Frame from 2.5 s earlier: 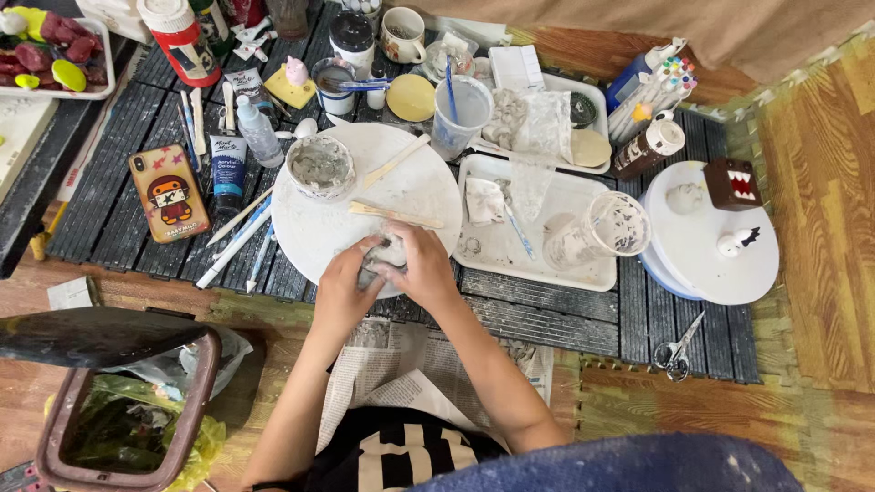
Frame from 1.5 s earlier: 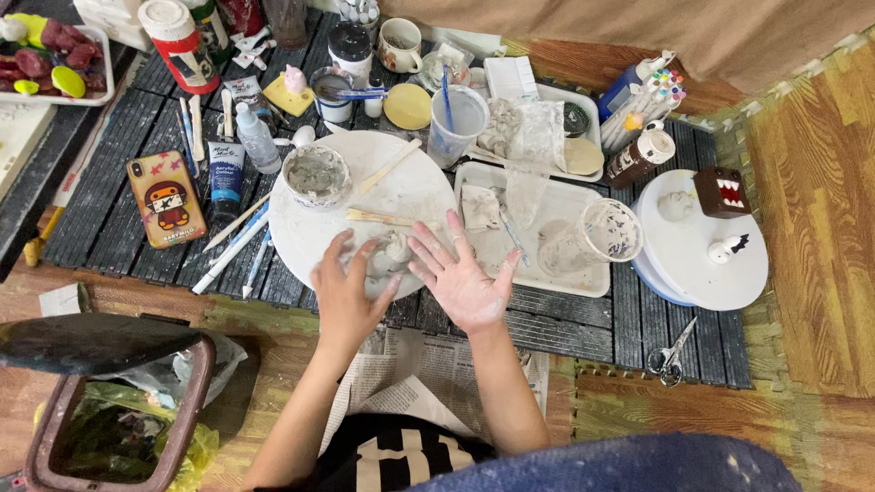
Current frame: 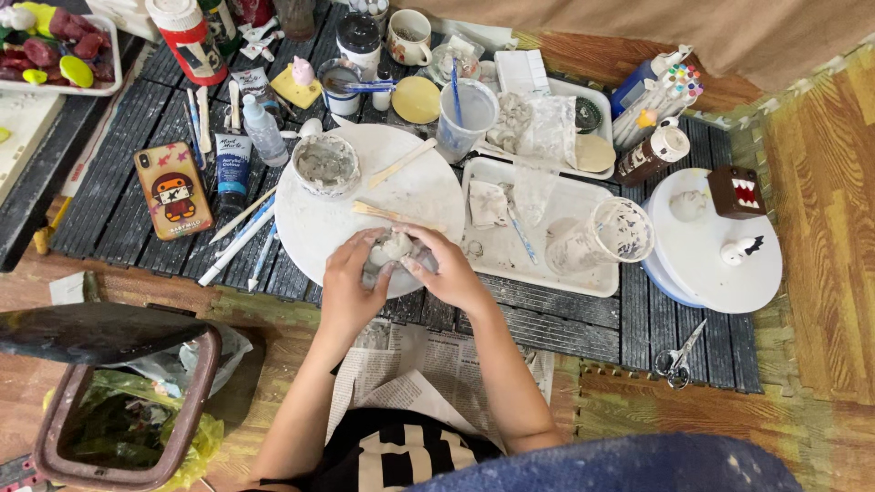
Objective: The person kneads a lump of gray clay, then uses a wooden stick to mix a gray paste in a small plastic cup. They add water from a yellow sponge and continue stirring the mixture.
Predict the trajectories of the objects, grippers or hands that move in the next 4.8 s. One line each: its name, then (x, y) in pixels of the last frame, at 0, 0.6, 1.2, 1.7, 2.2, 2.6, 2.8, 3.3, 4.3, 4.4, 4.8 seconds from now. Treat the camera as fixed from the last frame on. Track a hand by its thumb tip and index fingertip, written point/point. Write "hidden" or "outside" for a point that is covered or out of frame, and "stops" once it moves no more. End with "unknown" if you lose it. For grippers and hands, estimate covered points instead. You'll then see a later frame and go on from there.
lump of gray clay: (392, 251) (390, 248) (375, 262) (366, 243) (393, 271) (374, 270) (391, 253) (409, 278) (353, 266) (355, 258) (355, 243)
wooden sculpting stick: (396, 216) (396, 216) (396, 216) (396, 216) (396, 216) (396, 216) (396, 216) (396, 216) (403, 216) (413, 212) (434, 217)
left hand: (390, 267)/(382, 232) (383, 255)/(378, 240) (350, 271)/(337, 232) (346, 265)/(342, 233) (429, 284)/(420, 243) (394, 243)/(390, 252) (398, 279)/(396, 227) (442, 293)/(412, 245) (321, 241)/(330, 246) (315, 237)/(329, 241) (343, 234)/(332, 226)
right hand: (405, 264)/(399, 225) (405, 246)/(405, 216) (400, 271)/(411, 237) (383, 252)/(391, 197) (435, 242)/(397, 238) (421, 260)/(403, 229) (422, 249)/(411, 221) (463, 229)/(443, 263) (424, 232)/(432, 219) (439, 231)/(445, 218) (454, 230)/(454, 220)

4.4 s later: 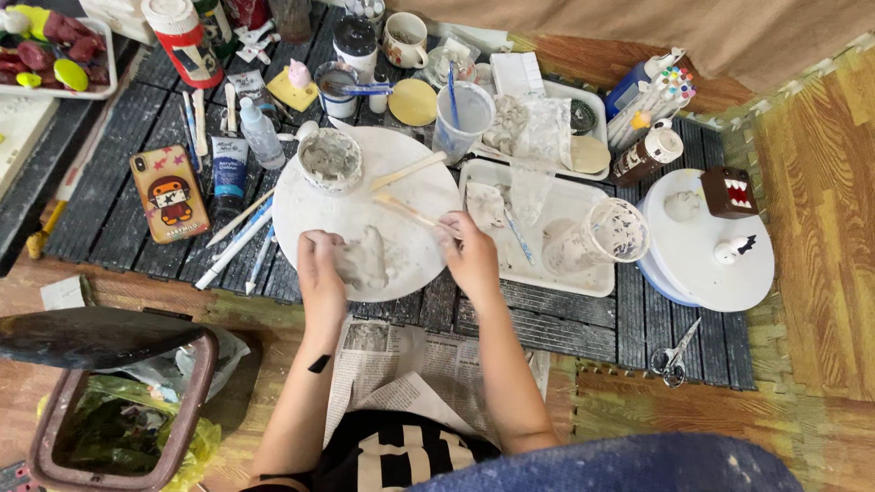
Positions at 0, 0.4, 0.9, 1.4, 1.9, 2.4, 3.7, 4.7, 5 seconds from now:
lump of gray clay: (362, 260) (365, 244) (420, 252) stops
small plastic cup of gray paste: (330, 160) (330, 160) (330, 160) (328, 191) (329, 205) (328, 209) (331, 210) (340, 223) (344, 222)
wooden sculpting stick: (416, 215) (439, 220) (469, 231) (460, 205) (378, 163) (381, 161) (390, 187) (427, 187) (421, 187)
wooden sculpting stick: (409, 169) (409, 169) (409, 169) (393, 156) (368, 159) stops
left hand: (317, 239)/(331, 243) (346, 237)/(334, 229) (345, 228)/(305, 199) (359, 219)/(267, 163) (362, 228)/(276, 175) (363, 230)/(281, 177) (366, 228)/(293, 188) (340, 226)/(300, 191) (345, 194)/(355, 183)
right hand: (441, 233)/(446, 221) (456, 233)/(455, 222) (487, 230)/(485, 227) (488, 218)/(480, 209) (410, 151)/(396, 152) (421, 146)/(409, 149) (434, 169)/(423, 170) (450, 179)/(445, 173) (448, 180)/(441, 176)

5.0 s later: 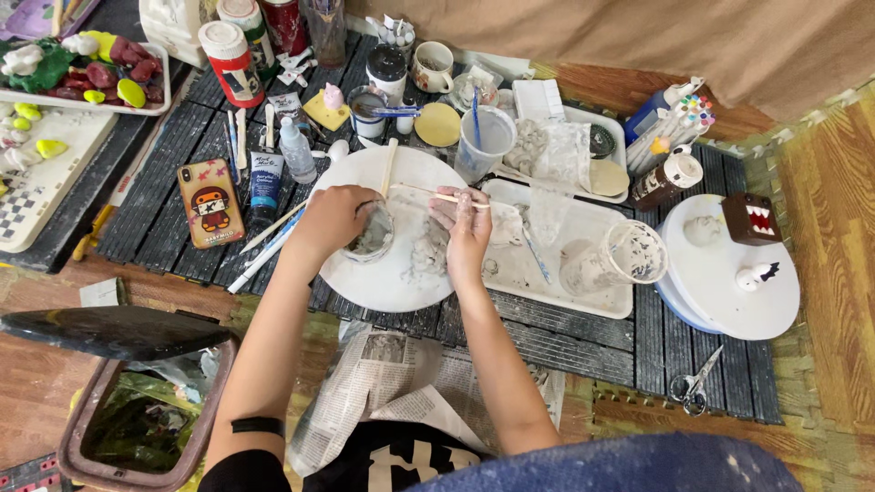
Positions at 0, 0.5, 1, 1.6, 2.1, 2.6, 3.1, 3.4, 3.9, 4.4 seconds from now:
wooden sculpting stick: (442, 195) (443, 198) (442, 202) (445, 201) (442, 203) (423, 220) (426, 246) (426, 251) (422, 255) (427, 217)
left hand: (368, 207)/(377, 197) (366, 210)/(369, 199) (363, 228)/(365, 211) (385, 230)/(389, 215) (380, 234)/(366, 202) (391, 243)/(356, 191) (396, 241)/(349, 195) (398, 240)/(343, 200) (400, 247)/(334, 204) (399, 268)/(338, 213)
right hand: (466, 197)/(459, 193) (466, 199)/(459, 195) (470, 200)/(464, 194) (473, 203)/(465, 198) (468, 203)/(459, 200) (444, 226)/(439, 224) (441, 261)/(439, 257) (439, 269)/(438, 262) (440, 279)/(439, 269) (450, 216)/(439, 214)

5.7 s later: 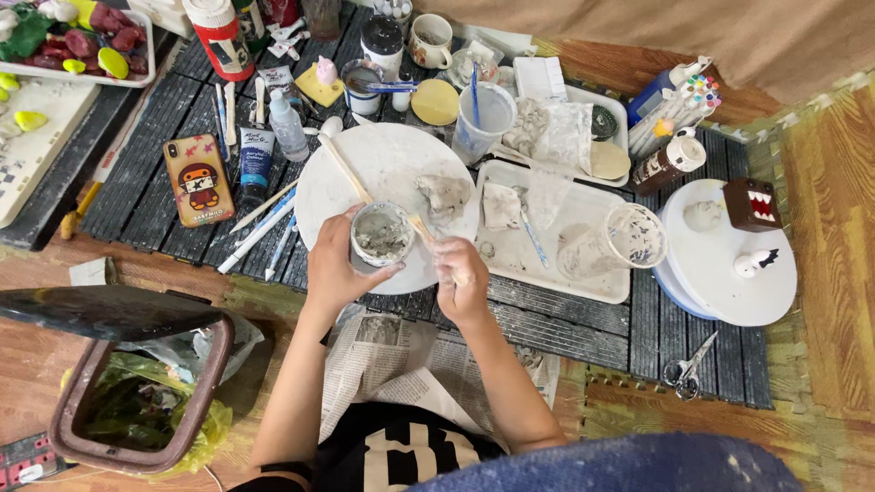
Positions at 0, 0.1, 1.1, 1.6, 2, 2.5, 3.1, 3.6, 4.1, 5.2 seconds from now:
small plastic cup of gray paste: (381, 234) (381, 234) (384, 242) (385, 242) (385, 242) (386, 244) (389, 241) (389, 244) stops
wooden sculpting stick: (436, 249) (435, 256) (421, 220) (436, 230) (440, 247) (441, 248) (449, 266) (437, 274) (455, 227) (443, 281)
left hand: (399, 268)/(361, 207) (401, 268)/(360, 210) (408, 269)/(358, 222) (409, 266)/(356, 223) (412, 266)/(359, 224) (411, 272)/(361, 223) (411, 270)/(359, 229) (416, 268)/(359, 228) (413, 284)/(360, 225) (415, 271)/(364, 232)
right hand: (439, 260)/(442, 258) (439, 273)/(444, 272) (446, 224)/(437, 224) (454, 235)/(447, 233) (455, 256)/(450, 251) (450, 258)/(453, 252) (464, 267)/(458, 266) (449, 279)/(444, 272) (485, 222)/(472, 227) (461, 293)/(454, 285)

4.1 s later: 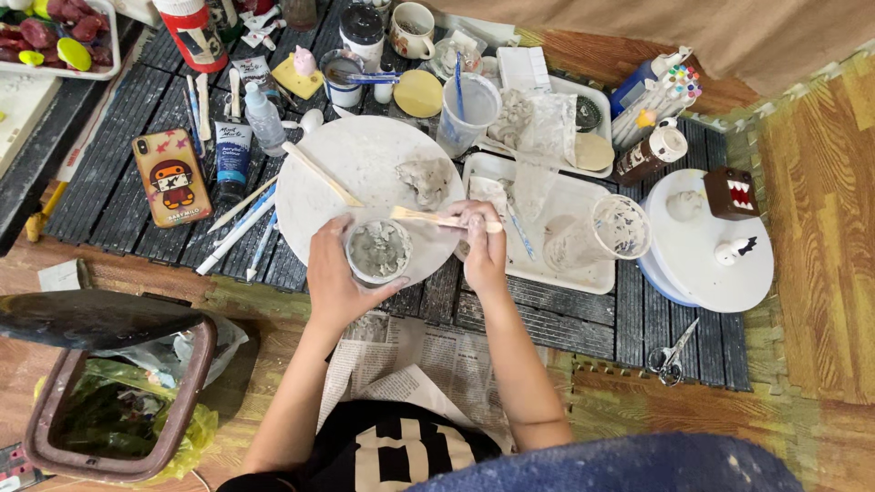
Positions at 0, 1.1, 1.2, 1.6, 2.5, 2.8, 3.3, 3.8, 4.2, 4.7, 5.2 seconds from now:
wooden sculpting stick: (446, 220) (435, 275) (447, 265) (422, 263) (422, 265) (439, 269) (437, 236) (448, 263) (433, 221) (422, 211) (448, 236)
right hand: (476, 214)/(463, 219) (453, 288)/(446, 279) (467, 281)/(457, 269) (446, 276)/(441, 265) (436, 295)/(438, 284) (456, 287)/(452, 274) (445, 238)/(449, 229) (457, 264)/(465, 263) (449, 215)/(452, 215) (442, 202)/(440, 197) (473, 230)/(465, 227)

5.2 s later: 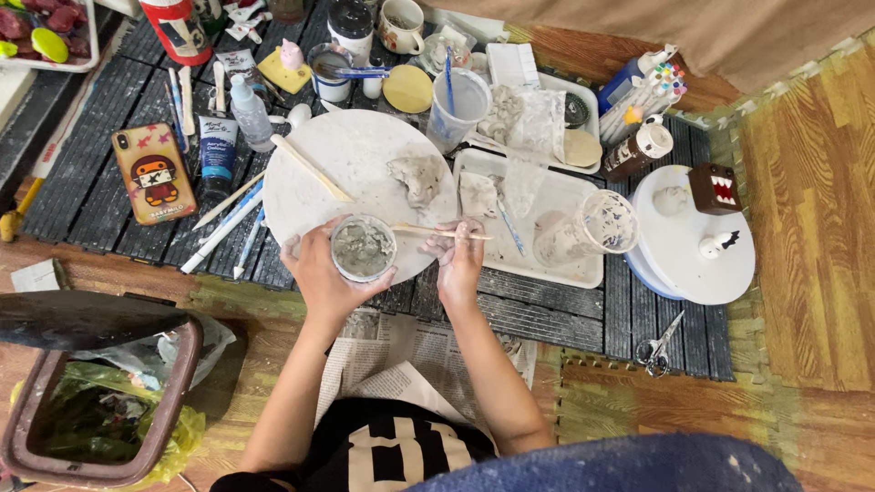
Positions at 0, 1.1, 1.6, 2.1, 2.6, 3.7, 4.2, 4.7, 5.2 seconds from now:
small plastic cup of gray paste: (362, 247) (290, 219) (366, 240) (364, 236) (354, 233) (409, 229) stops
wooden sculpting stick: (440, 232) (439, 206) (429, 228) (443, 238) (453, 212) (411, 193) (393, 191) (313, 145) (328, 143)
wooden sculpting stick: (310, 168) (310, 168) (310, 168) (310, 168) (321, 161) (345, 205) stops
left hand: (391, 271)/(342, 225) (323, 239)/(271, 191) (391, 273)/(354, 210) (386, 272)/(350, 209) (384, 264)/(331, 207) (414, 232)/(410, 218) (400, 227)/(392, 211) (318, 190)/(316, 185) (310, 159)/(303, 153)
right hand: (464, 226)/(456, 223) (466, 199)/(447, 200) (441, 234)/(445, 227) (454, 244)/(461, 240) (467, 210)/(468, 209) (426, 220)/(423, 206) (435, 205)/(423, 192) (447, 190)/(434, 153) (429, 204)/(425, 210)

